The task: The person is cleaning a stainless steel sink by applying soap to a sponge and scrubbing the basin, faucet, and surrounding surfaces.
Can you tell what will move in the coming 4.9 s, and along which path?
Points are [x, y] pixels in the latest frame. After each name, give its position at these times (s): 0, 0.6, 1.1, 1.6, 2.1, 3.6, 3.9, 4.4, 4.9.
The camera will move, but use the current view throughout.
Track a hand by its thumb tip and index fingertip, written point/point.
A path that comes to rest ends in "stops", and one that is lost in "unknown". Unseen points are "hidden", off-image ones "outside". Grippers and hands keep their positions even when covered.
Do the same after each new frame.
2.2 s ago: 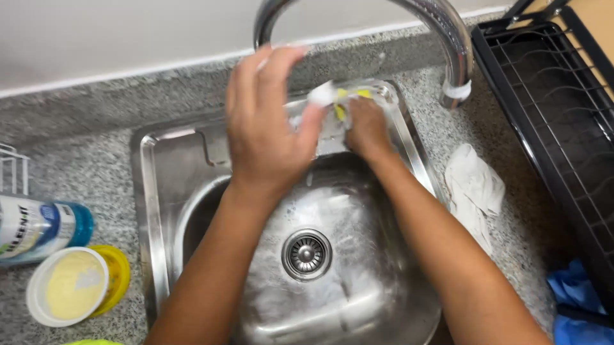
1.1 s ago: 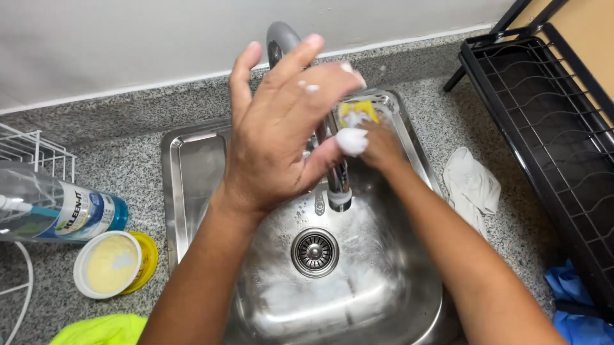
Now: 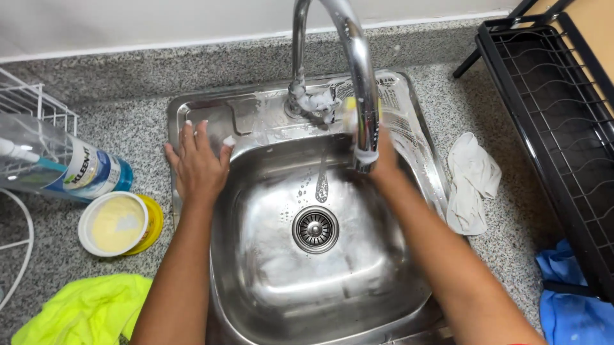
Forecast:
yellow sponge: [359, 109] [269, 132] [224, 127] [222, 108] [188, 107] [359, 123] [374, 96] [390, 94] [412, 199]
left hand: [230, 144]/[202, 124] [227, 142]/[193, 119] [208, 141]/[169, 120] [153, 142]/[142, 130] [144, 144]/[138, 133] [203, 139]/[194, 130] [223, 144]/[186, 120] [228, 150]/[204, 128] [228, 148]/[204, 127]
right hand: [360, 136]/[361, 131] [255, 160]/[269, 148] [229, 147]/[232, 141] [224, 148]/[226, 128] [197, 127]/[201, 121] [350, 139]/[353, 138] [365, 111]/[370, 113] [407, 113]/[394, 107] [418, 232]/[409, 211]

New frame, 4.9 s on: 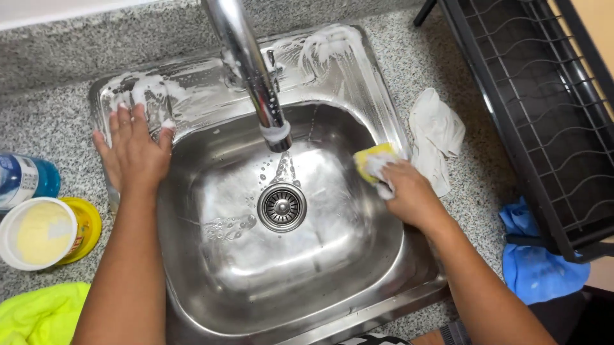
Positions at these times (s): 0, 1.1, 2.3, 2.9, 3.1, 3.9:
yellow sponge: [376, 162] [336, 171] [409, 206] [421, 262] [368, 284] [386, 153]
white cloth: [435, 137] [433, 127] [430, 125] stops
left hand: [168, 126]/[138, 105] [338, 196]/[342, 169] [412, 229]/[418, 220] [433, 298]/[435, 280] [372, 318]/[379, 303] [389, 174]/[400, 163]
right hand: [384, 196]/[374, 175] [437, 142]/[430, 120] [438, 140]/[424, 119] [439, 139]/[435, 122] [440, 140]/[438, 119] [436, 132]/[426, 124]

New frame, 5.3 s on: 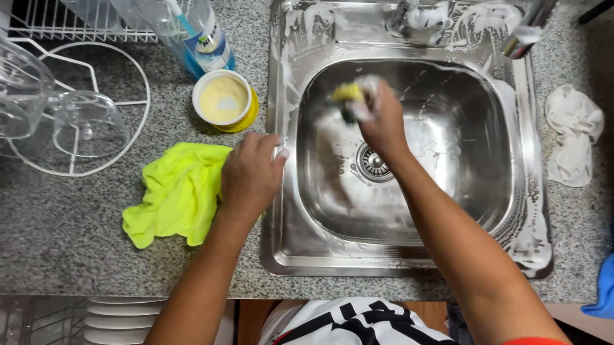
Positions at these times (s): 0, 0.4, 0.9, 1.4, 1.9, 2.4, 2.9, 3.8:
yellow sponge: [353, 98] [293, 138] [285, 49] [279, 189] [330, 245] [287, 222] [300, 181] [327, 227]
left hand: [286, 157]/[280, 140] [262, 148]/[264, 132] [265, 138]/[260, 121] [290, 127]/[274, 114] [324, 115]/[309, 92] [316, 113]/[311, 100] [298, 104]/[303, 88] [309, 109]/[306, 88]
right hand: [347, 103]/[353, 96] [292, 158]/[297, 160] [291, 64]/[289, 58] [283, 190]/[293, 197] [330, 258]/[328, 254] [299, 242]/[295, 232] [302, 175]/[296, 170] [334, 219]/[336, 218]

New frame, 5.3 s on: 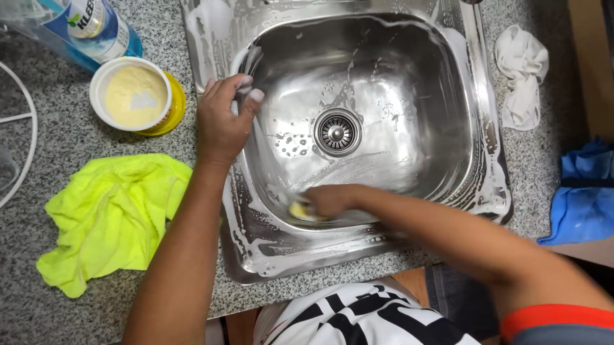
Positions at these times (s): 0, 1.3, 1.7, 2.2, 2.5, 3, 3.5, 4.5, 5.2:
yellow sponge: [303, 209] [412, 40] [432, 48] [300, 36] [414, 42] [266, 57] [369, 50] [256, 64] [294, 43]
left hand: [258, 89]/[246, 79] [244, 97]/[240, 80] [248, 100]/[243, 83] [245, 97]/[243, 80] [250, 97]/[248, 81] [249, 95]/[247, 80] [250, 96]/[249, 81] [248, 91]/[245, 80] [235, 82]/[237, 76]
right hand: [309, 213]/[311, 211] [407, 78]/[408, 70] [416, 69]/[418, 66] [290, 71]/[292, 72] [396, 63]/[398, 57] [271, 78]/[270, 72] [374, 54]/[369, 63] [254, 71]/[256, 59] [276, 52]/[287, 48]

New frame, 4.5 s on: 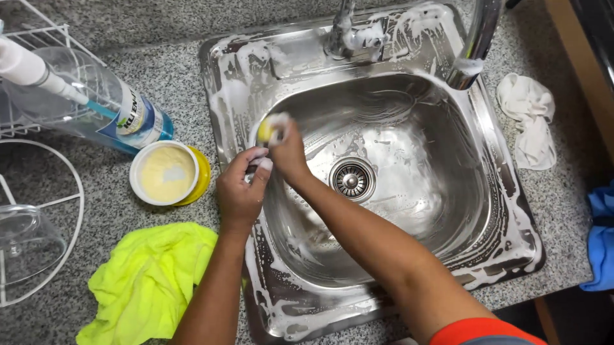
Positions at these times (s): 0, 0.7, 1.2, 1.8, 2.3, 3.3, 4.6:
yellow sponge: [272, 128] [305, 106] [284, 226] [445, 220] [429, 147] [291, 113] [369, 83]
right hand: [270, 134]/[272, 125] [290, 114]/[299, 111] [295, 227]/[288, 221] [445, 221]/[445, 219] [424, 173]/[424, 163] [300, 135]/[299, 136] [377, 70]/[384, 73]

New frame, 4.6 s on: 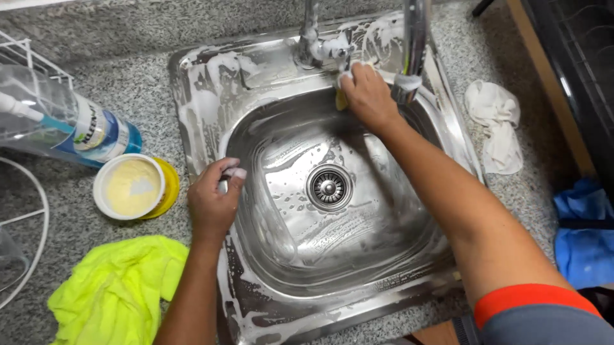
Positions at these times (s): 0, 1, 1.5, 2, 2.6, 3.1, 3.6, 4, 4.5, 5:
yellow sponge: [343, 91] [329, 114] [259, 159] [309, 208] [287, 164] [369, 208] [367, 195] [368, 221] [401, 191] [337, 264]
left hand: [240, 172]/[236, 162] [231, 171]/[228, 160] [235, 170]/[232, 159] [236, 171]/[232, 160] [236, 168]/[231, 160] [235, 169]/[230, 160] [233, 170]/[228, 161] [232, 170]/[226, 159] [232, 169]/[226, 159] [229, 165]/[223, 155]
right hand: [351, 79]/[358, 81] [337, 137]/[329, 135] [260, 177]/[261, 174] [321, 232]/[304, 230] [287, 176]/[288, 164] [369, 214]/[361, 208] [368, 201]/[364, 195] [373, 218]/[368, 212] [393, 194]/[393, 194] [338, 253]/[329, 254]

